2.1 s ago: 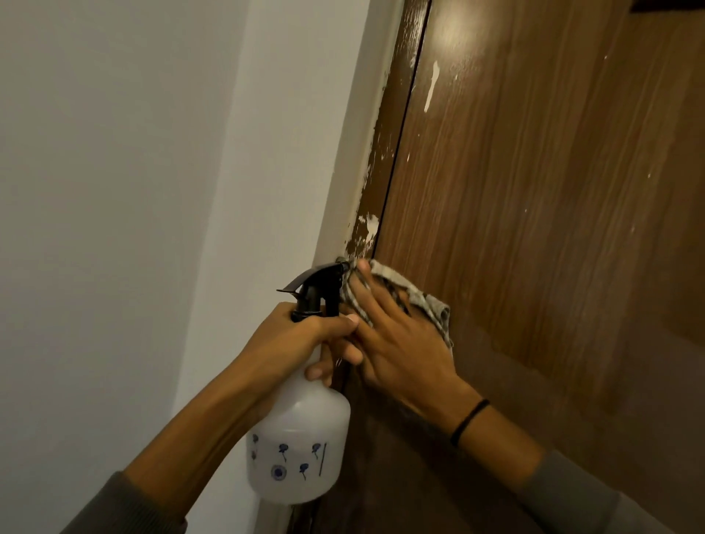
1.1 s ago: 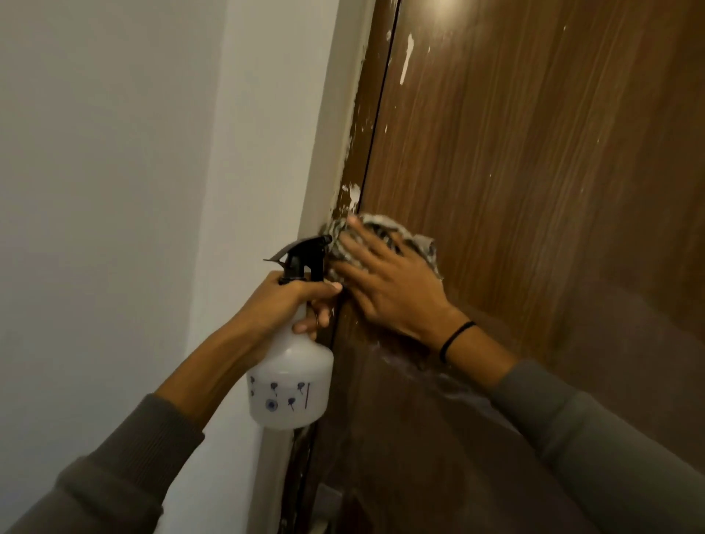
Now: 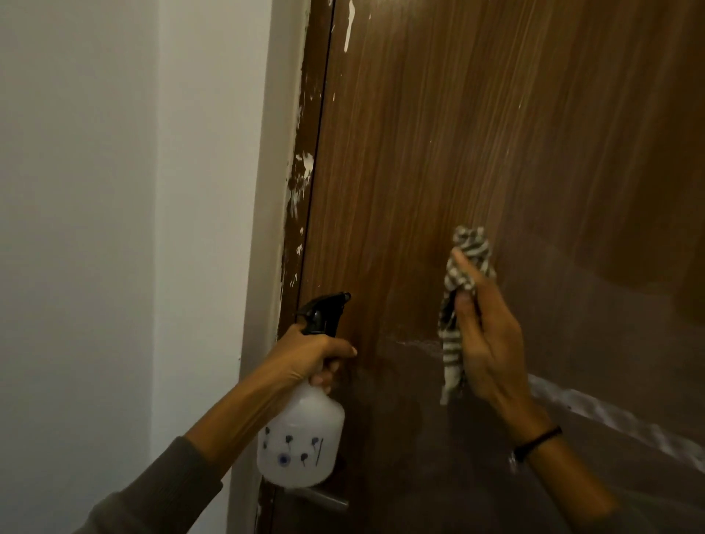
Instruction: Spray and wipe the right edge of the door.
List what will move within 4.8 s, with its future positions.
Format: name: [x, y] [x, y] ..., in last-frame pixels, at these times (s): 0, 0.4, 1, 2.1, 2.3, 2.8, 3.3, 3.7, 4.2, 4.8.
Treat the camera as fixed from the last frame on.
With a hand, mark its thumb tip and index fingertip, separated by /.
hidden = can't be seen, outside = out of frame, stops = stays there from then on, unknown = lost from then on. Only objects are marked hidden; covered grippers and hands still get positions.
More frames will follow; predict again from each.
white spray bottle with black trigger: [306, 401] [306, 384] [349, 364] [353, 417] [352, 423] [407, 431] [435, 394] [403, 364] [410, 349] [431, 320]
checkered cleaning cloth: [464, 295] [398, 290] [445, 258] [451, 364] [539, 394] [607, 432] [663, 334] [511, 289] [524, 273] [534, 288]
left hand: [352, 350]/[341, 356] [360, 336]/[351, 344] [398, 319]/[388, 327] [405, 370]/[395, 372] [411, 384]/[402, 381] [475, 393]/[467, 385] [488, 344]/[474, 348] [455, 317]/[437, 326] [462, 304]/[446, 310] [488, 278]/[476, 283]
right hand: [460, 291]/[456, 252] [366, 316]/[356, 281] [411, 272]/[408, 235] [432, 388]/[422, 357] [522, 422]/[529, 359] [637, 402]/[648, 369] [668, 328]/[693, 302] [540, 265]/[554, 244] [480, 278]/[498, 239] [494, 312]/[498, 274]

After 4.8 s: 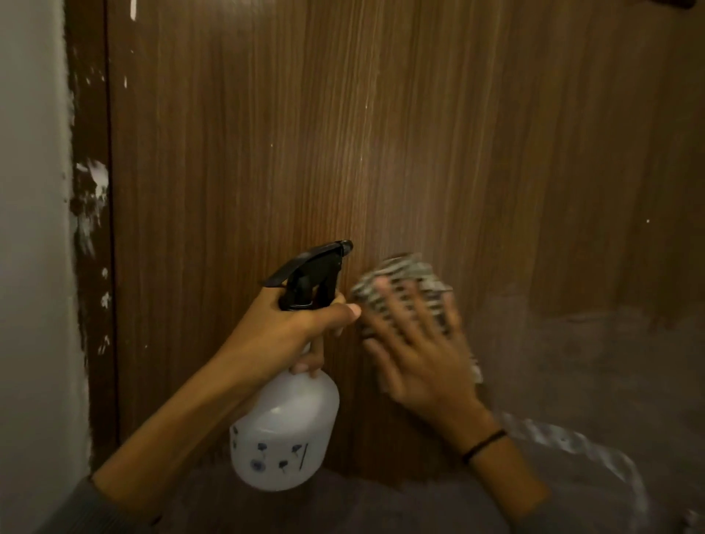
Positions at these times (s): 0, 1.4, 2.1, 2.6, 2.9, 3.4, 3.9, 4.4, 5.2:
white spray bottle with black trigger: [292, 379] [362, 481] [448, 481] [477, 411] [476, 410] [479, 413] [517, 431] [558, 394] [572, 355]
checkered cleaning cloth: [410, 306] [489, 445] [554, 367] [635, 419] [534, 407] [555, 338] [639, 395] [638, 304] outside
left hand: [355, 311]/[344, 318] [428, 409]/[413, 411] [503, 429]/[494, 434] [528, 368]/[519, 373] [529, 367]/[516, 372] [530, 363]/[525, 367] [581, 377]/[564, 378] [617, 337]/[596, 343] [628, 305]/[612, 307]
right hand: [375, 339]/[373, 295] [478, 487]/[465, 427] [519, 386]/[538, 342] [608, 415]/[636, 389] [486, 423]/[503, 382] [521, 363]/[515, 323] [625, 394]/[645, 359] [599, 324]/[603, 279] [702, 252]/outside

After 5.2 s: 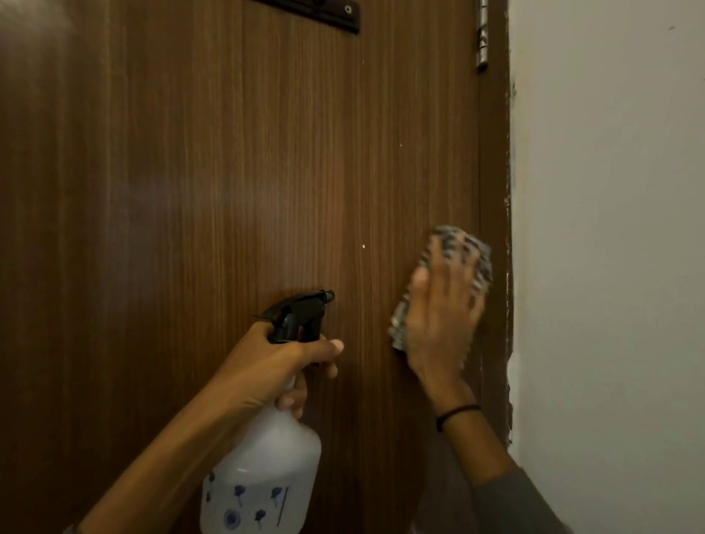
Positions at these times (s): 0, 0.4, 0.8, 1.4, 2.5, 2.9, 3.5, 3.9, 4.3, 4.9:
white spray bottle with black trigger: [273, 425] [274, 430] [272, 426] [275, 428] outside outside outside outside stops
checkered cleaning cloth: [445, 282] [446, 201] [487, 306] [421, 386] [516, 486] [471, 481] [492, 443] [492, 496] [458, 486] [477, 433]
left hand: [337, 347]/[333, 350] [340, 346]/[332, 354] [337, 344]/[333, 353] [342, 348]/[334, 350] outside/[404, 532] outside [369, 486]/[360, 490] [371, 488]/[363, 491] [371, 491]/[362, 494] [372, 488]/[360, 502]
right hand: [424, 274]/[439, 239] [423, 193]/[431, 157] [471, 305]/[482, 274] [398, 403]/[396, 359] [508, 476]/[521, 430] [453, 487]/[461, 435] [471, 448]/[483, 412] [474, 501]/[488, 460] [444, 492]/[455, 449] [470, 431]/[490, 398]

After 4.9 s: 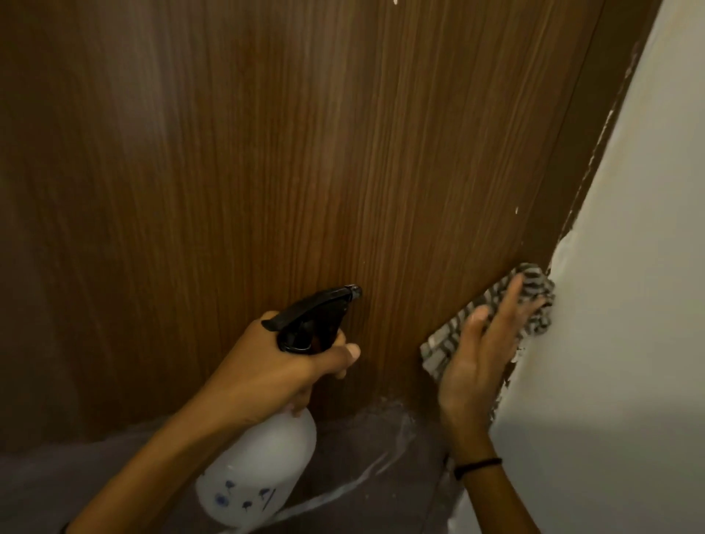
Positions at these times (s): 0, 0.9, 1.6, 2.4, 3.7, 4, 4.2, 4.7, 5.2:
white spray bottle with black trigger: [271, 418] [268, 422] [131, 403] outside outside outside hidden hidden hidden
checkered cleaning cloth: [493, 315] [511, 255] [289, 162] [2, 217] outside outside outside outside outside
left hand: [355, 345]/[339, 357] [353, 348]/[339, 360] [216, 295]/[206, 311] outside outside outside outside outside outside
right hand: [486, 311]/[522, 279] [487, 255]/[524, 211] [231, 199]/[226, 120] outside outside outside outside outside outside

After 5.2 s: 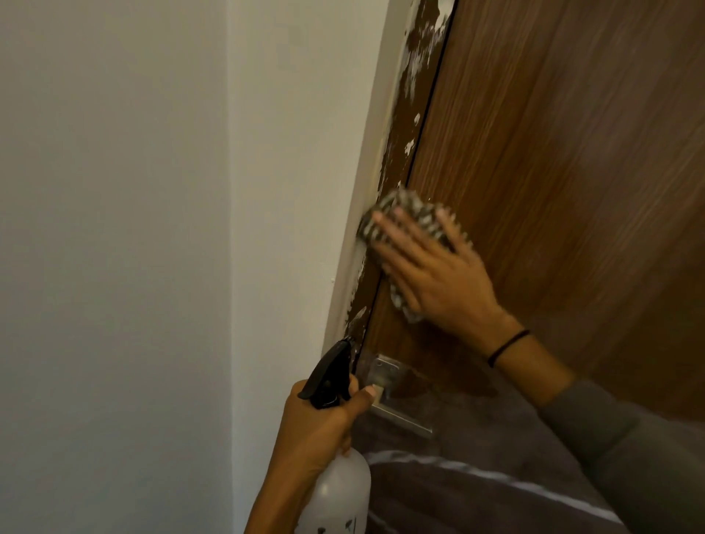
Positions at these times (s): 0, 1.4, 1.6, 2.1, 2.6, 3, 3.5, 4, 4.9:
white spray bottle with black trigger: [334, 458] [404, 477] [408, 474] [405, 405] [411, 384] [447, 393] [510, 426] [605, 516] [659, 477]
checkered cleaning cloth: [410, 240] [539, 424] [573, 418] [583, 375] [486, 357] [643, 424] [608, 415] outside outside
left hand: [366, 386]/[356, 395] [456, 432]/[444, 431] [446, 427]/[444, 425] [454, 371]/[440, 371] [462, 354]/[451, 351] [497, 365]/[483, 362] [566, 395]/[553, 394] [667, 494]/[660, 491] outside/[699, 450]
right hand: [390, 273]/[378, 225] [518, 440]/[525, 399] [544, 429]/[563, 390] [552, 374]/[574, 350] [447, 362]/[459, 329] [615, 413]/[646, 396] [566, 426]/[588, 383] outside outside

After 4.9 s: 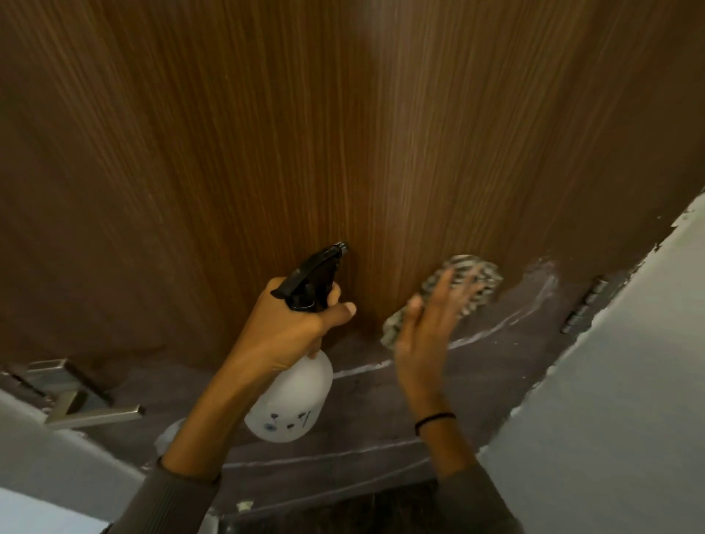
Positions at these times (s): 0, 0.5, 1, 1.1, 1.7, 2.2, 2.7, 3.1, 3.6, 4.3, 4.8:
white spray bottle with black trigger: [297, 357] [285, 354] [276, 353] [279, 346] [359, 364] [438, 378] [444, 309] stops
checkered cleaning cloth: [449, 295] [424, 302] [400, 206] [474, 191] [467, 290] [566, 332] [557, 278] [532, 326] [573, 294] [597, 279] [569, 344]
left hand: [350, 303]/[329, 310] [335, 298]/[315, 308] [333, 289]/[313, 299] [336, 282]/[315, 292] [421, 309]/[404, 316] [486, 326]/[471, 339] [497, 258]/[488, 273] stops
right hand: [421, 295]/[456, 264] [397, 325]/[404, 281] [363, 231]/[377, 176] [436, 208]/[467, 160] [441, 298]/[467, 264] [571, 329]/[605, 303] [542, 273]/[576, 256] [532, 308]/[566, 304] [554, 293]/[578, 272] [592, 282]/[619, 263] [566, 332]/[578, 318]

